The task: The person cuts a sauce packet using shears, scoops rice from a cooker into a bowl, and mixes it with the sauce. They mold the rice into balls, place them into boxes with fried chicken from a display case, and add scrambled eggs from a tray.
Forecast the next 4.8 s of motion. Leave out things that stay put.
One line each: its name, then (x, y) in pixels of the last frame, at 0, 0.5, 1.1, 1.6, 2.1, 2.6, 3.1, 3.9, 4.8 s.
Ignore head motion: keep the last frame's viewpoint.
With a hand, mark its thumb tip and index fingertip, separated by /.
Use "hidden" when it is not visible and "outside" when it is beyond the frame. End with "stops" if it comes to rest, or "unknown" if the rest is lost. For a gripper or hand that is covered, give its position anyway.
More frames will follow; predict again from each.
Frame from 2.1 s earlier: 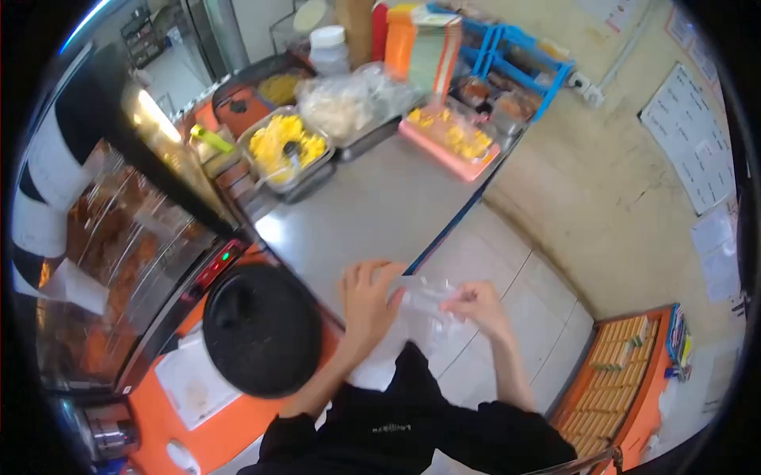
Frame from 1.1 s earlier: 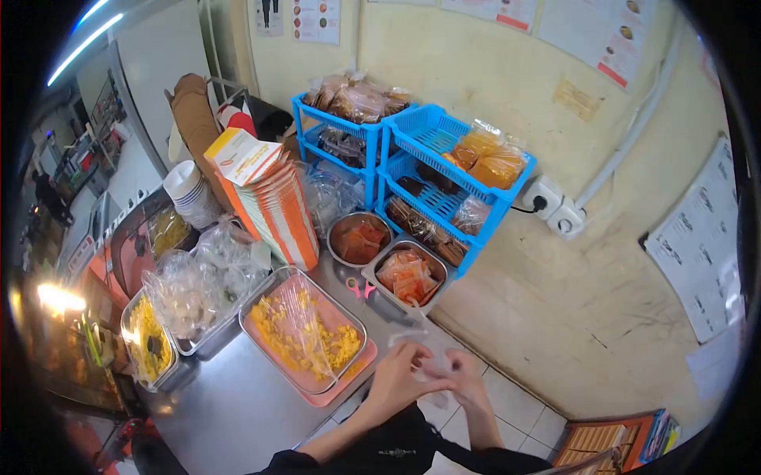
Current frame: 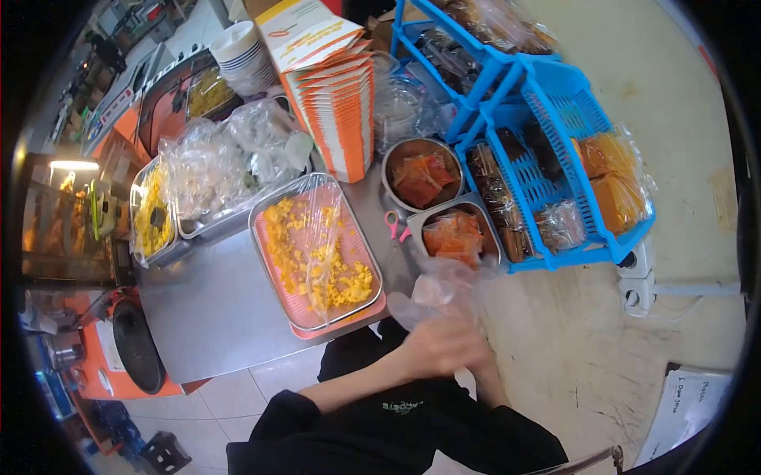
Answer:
orange sauce packet: hidden hidden (461, 255) (280, 323) (240, 318) (203, 298) (123, 308) (127, 324) hidden
pink-handled scissors: (396, 230) (396, 230) (396, 230) (390, 235) (384, 240) (395, 275) (169, 311) (171, 323) (226, 331)
left hand: (473, 356)/(469, 354) (392, 379)/(388, 369) (385, 262)/(385, 248) (272, 334)/(269, 335) (229, 320)/(227, 317) (195, 296)/(195, 293) (114, 290)/(115, 284) (123, 313)/(123, 309) (175, 316)/(175, 309)
right hand: (428, 314)/(434, 274) (372, 290)/(362, 270) (475, 270)/(478, 260) (393, 237)/(381, 213) (388, 236)/(401, 224) (385, 291)/(393, 287) (181, 352)/(191, 307) (180, 361)/(200, 331) (245, 362)/(280, 338)

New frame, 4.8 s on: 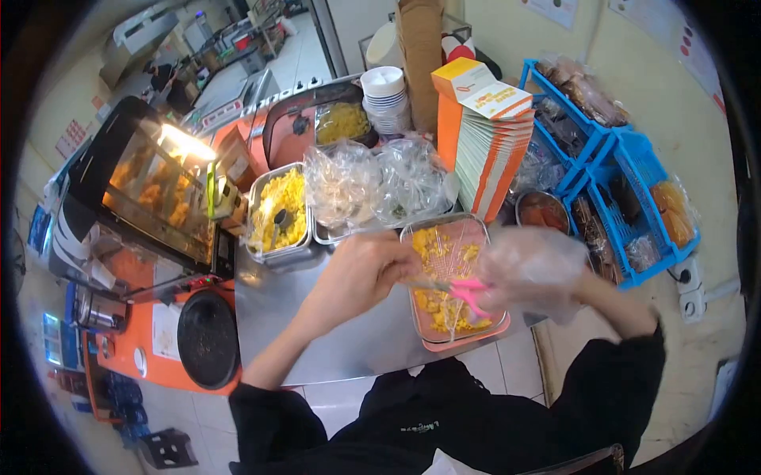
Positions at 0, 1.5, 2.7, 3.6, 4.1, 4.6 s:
orange sauce packet: hidden (106, 427) (81, 403) (67, 368) (64, 341) (67, 309)
left hand: (408, 274)/(410, 267) (100, 431)/(100, 431) (79, 407)/(77, 406) (67, 371)/(67, 371) (64, 344)/(63, 343) (66, 309)/(66, 309)
right hand: (489, 309)/(519, 288) (112, 431)/(110, 427) (81, 404)/(81, 403) (67, 369)/(67, 368) (65, 342)/(64, 340) (67, 309)/(67, 307)

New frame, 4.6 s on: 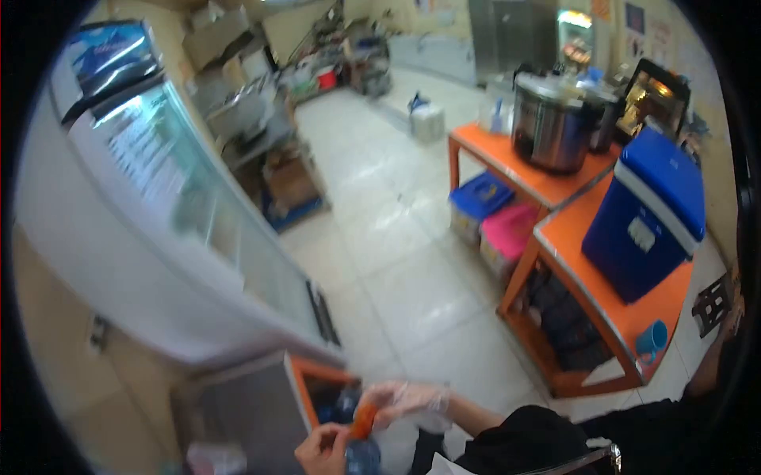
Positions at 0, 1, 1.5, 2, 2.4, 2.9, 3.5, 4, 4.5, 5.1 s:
orange sauce packet: (363, 419) (422, 85) (456, 59) (495, 53) (516, 58) (521, 72) stops
steel mixing bowl: hidden (487, 51) (545, 109) (528, 82) stops
teal round ladle: hidden (541, 106) (541, 106) (527, 83) stops
teal rice paddle: hidden (541, 102) (541, 102) (525, 82) stops
left hand: (346, 428)/(342, 426) (414, 82)/(415, 81) (452, 55)/(453, 55) (492, 49)/(493, 49) (514, 56)/(515, 55) (520, 70)/(521, 71) stops
right hand: (378, 420)/(362, 411) (424, 81)/(423, 82) (531, 113)/(536, 119) (518, 80)/(522, 83) (518, 75)/(527, 81) (519, 69)/(518, 74) (521, 74)/(521, 73) (521, 74)/(521, 74) (523, 76)/(523, 77) (525, 77)/(526, 80)

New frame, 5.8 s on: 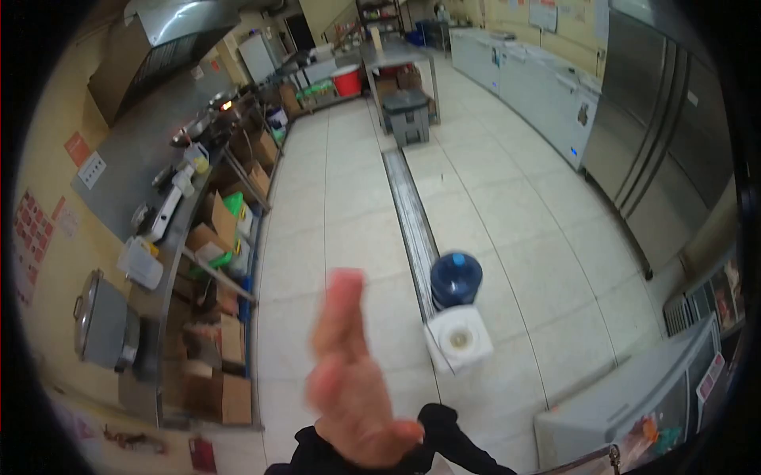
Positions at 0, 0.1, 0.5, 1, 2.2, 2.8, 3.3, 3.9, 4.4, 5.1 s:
orange sauce packet: (647, 432) (630, 374) (421, 132) (392, 89) (405, 88) hidden hidden hidden hidden hidden
left hand: (439, 439)/(335, 315) (277, 313)/(168, 184) (255, 111)/(232, 91) (316, 155)/(308, 153) (350, 108)/(347, 109) (388, 38)/(389, 33) (346, 140)/(340, 143) (592, 204)/(656, 265) unknown
right hand: (599, 371)/(599, 361) (582, 331)/(583, 322) (414, 130)/(419, 128) (389, 87)/(395, 90) (404, 89)/(411, 92) (355, 104)/(360, 114) (298, 189)/(299, 202) outside unknown

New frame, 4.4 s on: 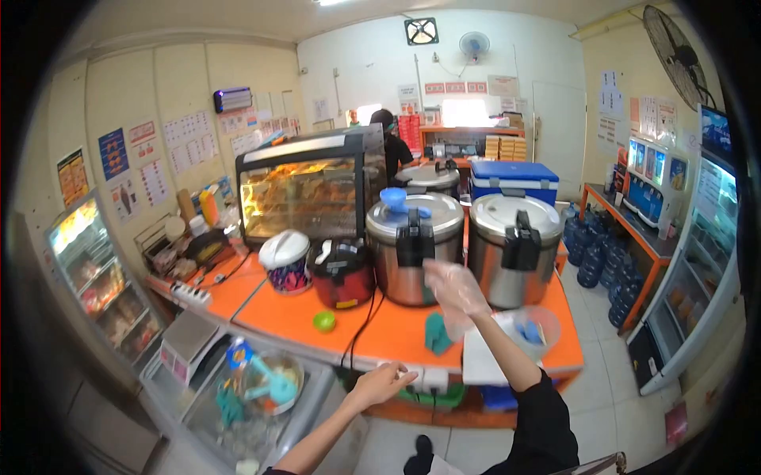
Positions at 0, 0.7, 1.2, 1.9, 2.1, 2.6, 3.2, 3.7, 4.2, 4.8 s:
blue rice scoop: (395, 201) (450, 133) (433, 168) (409, 216) (403, 228) (404, 231) (445, 230) (295, 361) (295, 270) (387, 205)
steel rice cooker lid: (415, 215) (406, 179) (405, 173) (404, 165) (405, 164) (405, 163) (398, 178) (400, 220) stops
portion of white rice: hidden hidden hidden hidden hidden hidden (461, 241) (311, 377) (266, 397) (266, 397)
left hand: (414, 378)/(402, 372) (419, 158)/(418, 164) unknown
right hand: (432, 277)/(430, 262) (470, 151)/(480, 149) unknown

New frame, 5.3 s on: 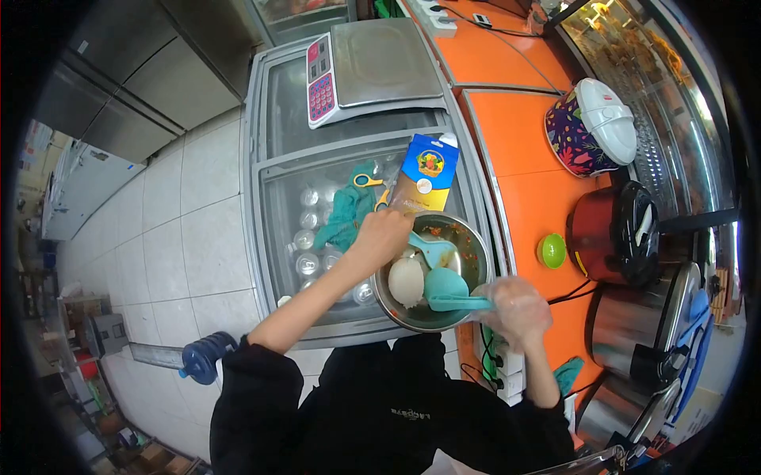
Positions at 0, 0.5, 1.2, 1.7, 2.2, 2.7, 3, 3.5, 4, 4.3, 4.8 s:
steel mixing bowl: (432, 271) (432, 271) (432, 271) (432, 271) (424, 271) (414, 278) (427, 285) (416, 278) (397, 268) (398, 287) (402, 277)
teal round ladle: (448, 292) (426, 312) (447, 264) (361, 283) (382, 235) (368, 242) (402, 253) (365, 266) (353, 238) (373, 242) (345, 219)
teal rice paddle: (433, 249) (445, 289) (462, 241) (427, 290) (414, 267) (449, 267) (441, 304) (415, 299) (389, 283) (441, 307) (412, 280)
portion of white rice: (405, 281) (405, 281) (405, 281) (408, 286) (410, 290) (412, 291) (430, 283) (414, 272) (386, 281) (425, 293) (395, 268)
left hand: (403, 233)/(402, 229) (439, 295)/(427, 284) (450, 320)/(431, 311) (369, 350)/(358, 358) (380, 303)/(370, 295) (372, 314)/(363, 303) (385, 321)/(377, 308) (376, 325)/(368, 319) (352, 307)/(343, 297) (355, 320)/(346, 303) (345, 289)/(338, 277)
right hand: (483, 306)/(485, 294) (448, 291)/(449, 266) (495, 254)/(497, 254) (459, 310)/(474, 307) (417, 293)/(437, 298) (457, 288)/(479, 283) (455, 312)/(463, 313) (424, 304)/(438, 312) (396, 292)/(415, 291) (449, 310)/(456, 301) (406, 293)/(418, 293)

